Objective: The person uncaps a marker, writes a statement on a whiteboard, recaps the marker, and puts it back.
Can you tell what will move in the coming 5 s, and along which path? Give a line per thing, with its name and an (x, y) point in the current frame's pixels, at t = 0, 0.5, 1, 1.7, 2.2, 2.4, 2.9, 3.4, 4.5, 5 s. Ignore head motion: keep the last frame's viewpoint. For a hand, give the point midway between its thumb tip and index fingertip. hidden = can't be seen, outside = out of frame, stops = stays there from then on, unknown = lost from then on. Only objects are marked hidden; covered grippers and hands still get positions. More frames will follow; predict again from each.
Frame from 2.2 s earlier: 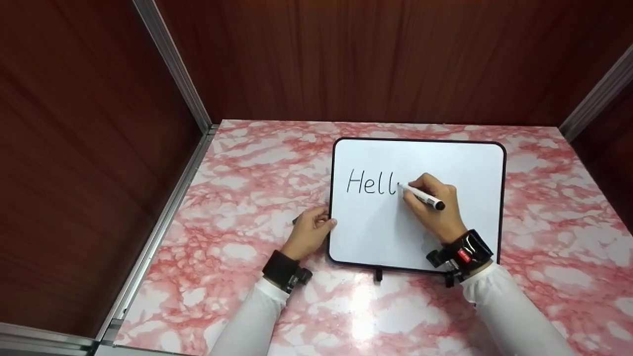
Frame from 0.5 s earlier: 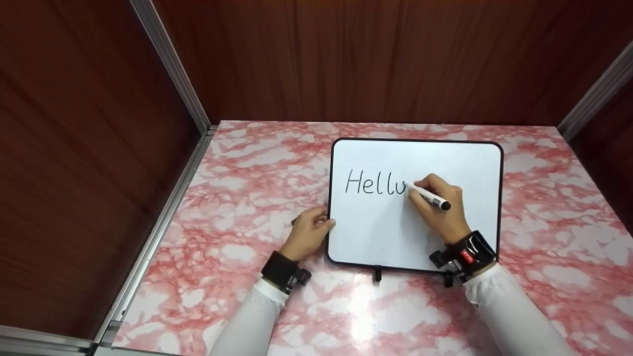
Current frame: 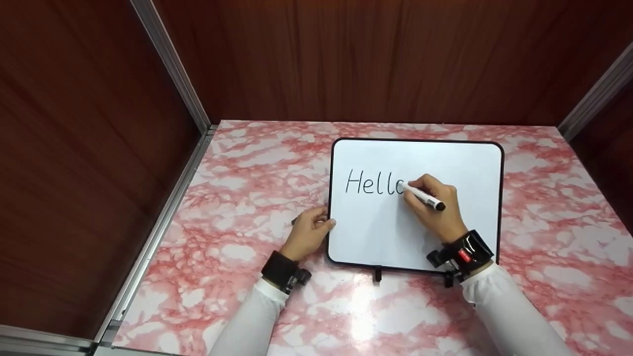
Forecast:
white whiteboard marker: (423, 196) (421, 198) (432, 197) (452, 198) (448, 198) (448, 199) (448, 206) (449, 208) (455, 201) (456, 208)
right hand: (412, 186) (411, 189) (418, 186) (441, 187) (438, 188) (438, 189) (437, 197) (437, 198) (444, 191) (445, 199)

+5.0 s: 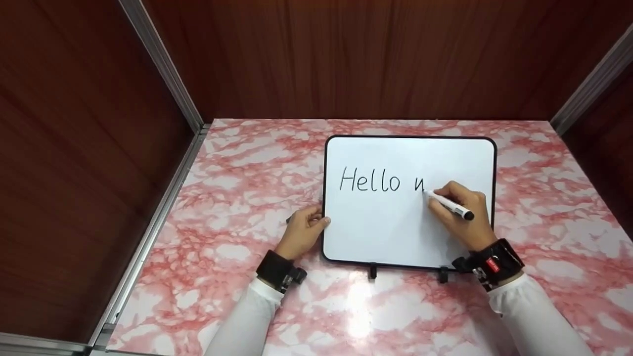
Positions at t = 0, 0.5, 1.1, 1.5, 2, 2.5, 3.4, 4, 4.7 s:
white whiteboard marker: (449, 204) (451, 201) (455, 194) (460, 194) (458, 197) (459, 203) (468, 197) stops
right hand: (438, 195) (440, 192) (444, 184) (449, 185) (446, 188) (446, 194) (455, 188) (450, 184) (451, 185)

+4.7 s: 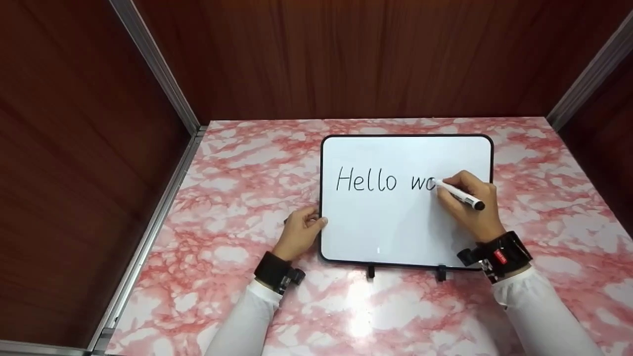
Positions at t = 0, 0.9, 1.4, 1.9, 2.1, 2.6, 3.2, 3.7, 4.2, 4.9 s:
white whiteboard marker: (460, 194) (466, 193) (465, 201) (467, 199) (467, 197) (470, 193) (471, 193) (476, 187) (474, 189) (473, 197)
right hand: (447, 183) (454, 183) (454, 191) (453, 189) (454, 187) (456, 182) (459, 183) (465, 177) (462, 178) (461, 188)

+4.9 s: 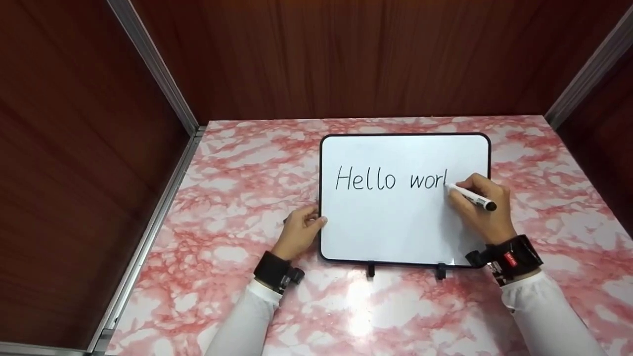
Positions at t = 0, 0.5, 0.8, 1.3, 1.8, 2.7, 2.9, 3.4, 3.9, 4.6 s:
white whiteboard marker: (472, 196) (473, 199) (477, 198) (487, 192) (485, 191) (482, 197) (484, 198) (487, 197) (490, 187) (488, 188)
right hand: (459, 187) (462, 191) (464, 191) (473, 184) (471, 182) (467, 190) (470, 191) (474, 189) (477, 177) (474, 177)

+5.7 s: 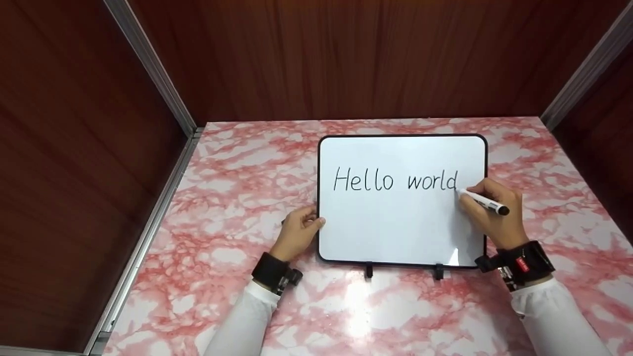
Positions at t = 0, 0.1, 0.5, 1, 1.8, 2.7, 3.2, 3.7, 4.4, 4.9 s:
white whiteboard marker: (483, 200) (483, 200) (484, 199) (498, 189) (495, 195) (497, 201) (496, 205) stops
right hand: (470, 191) (470, 191) (472, 191) (485, 177) (483, 185) (484, 190) (484, 195) stops

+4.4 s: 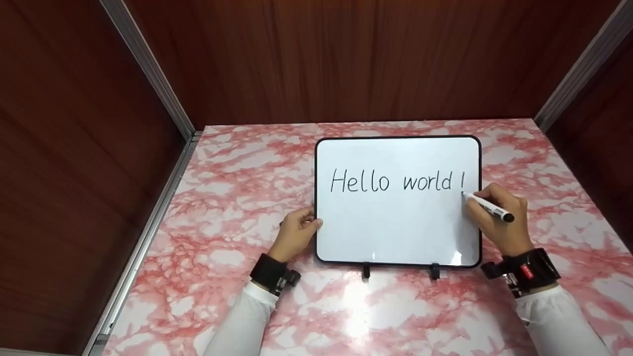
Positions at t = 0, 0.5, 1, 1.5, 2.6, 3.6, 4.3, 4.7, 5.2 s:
white whiteboard marker: (489, 206) (488, 206) (488, 206) (482, 207) (447, 224) (422, 242) (417, 242) (411, 247) (408, 249)
black marker cap: (282, 223) (282, 223) (282, 223) hidden (287, 220) (284, 211) (345, 229) (364, 244) (368, 249)
left hand: (328, 213) (327, 214) (328, 215) (325, 213) (290, 221) (292, 211) (352, 229) (369, 244) (374, 247)
right hand: (476, 195) (476, 196) (476, 195) (471, 195) (438, 219) (421, 239) (419, 240) (416, 246) (412, 249)

